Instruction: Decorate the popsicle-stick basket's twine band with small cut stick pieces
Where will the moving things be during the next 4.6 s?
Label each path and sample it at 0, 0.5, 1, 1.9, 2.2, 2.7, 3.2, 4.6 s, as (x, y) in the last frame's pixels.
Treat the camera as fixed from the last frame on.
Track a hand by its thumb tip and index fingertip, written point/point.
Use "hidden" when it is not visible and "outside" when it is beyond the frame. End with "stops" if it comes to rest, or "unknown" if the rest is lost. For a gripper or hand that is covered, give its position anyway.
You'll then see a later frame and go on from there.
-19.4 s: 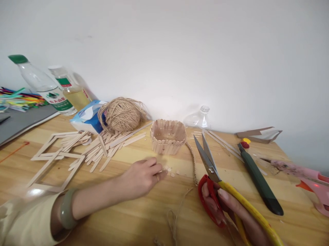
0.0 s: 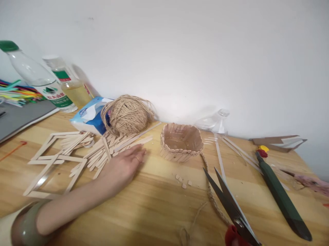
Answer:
red and yellow handled scissors: hidden hidden (243, 204) (235, 190) (233, 186) (217, 195) (213, 197) (218, 200)
small cut popsicle-stick piece: hidden (173, 174) (171, 169) (182, 167) (199, 165) (204, 173) (203, 177) (203, 173)
left hand: (141, 161)/(146, 156) (168, 181)/(173, 183) (172, 170)/(171, 172) (181, 165)/(183, 166) (201, 165)/(202, 162) (210, 175)/(200, 172) (212, 178)/(201, 178) (209, 178)/(202, 176)

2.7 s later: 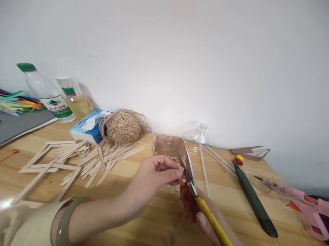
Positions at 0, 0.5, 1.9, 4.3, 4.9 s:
left hand: (186, 172)/(179, 171) (186, 174)/(180, 175) (185, 174)/(181, 174) (182, 169)/(167, 167) (182, 166)/(167, 163)
right hand: (197, 214)/(180, 204) (186, 214)/(177, 201) (196, 218)/(186, 206) (191, 218)/(183, 205) (197, 220)/(196, 218)

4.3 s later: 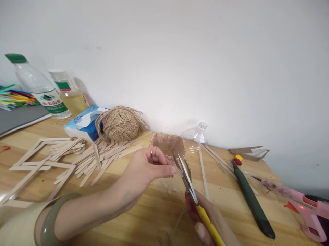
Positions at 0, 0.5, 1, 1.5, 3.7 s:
red and yellow handled scissors: (195, 200) (193, 200) (204, 197) (193, 202) (191, 202)
small cut popsicle-stick piece: (177, 170) (177, 169) (178, 166) (180, 177) (179, 179)
left hand: (180, 170)/(164, 167) (180, 167)/(165, 163) (178, 164)/(179, 164) (183, 176)/(178, 178) (184, 180)/(176, 183)
right hand: (188, 220)/(181, 205) (195, 225)/(193, 220) (211, 217)/(192, 215) (185, 224)/(179, 214) (181, 223)/(174, 206)

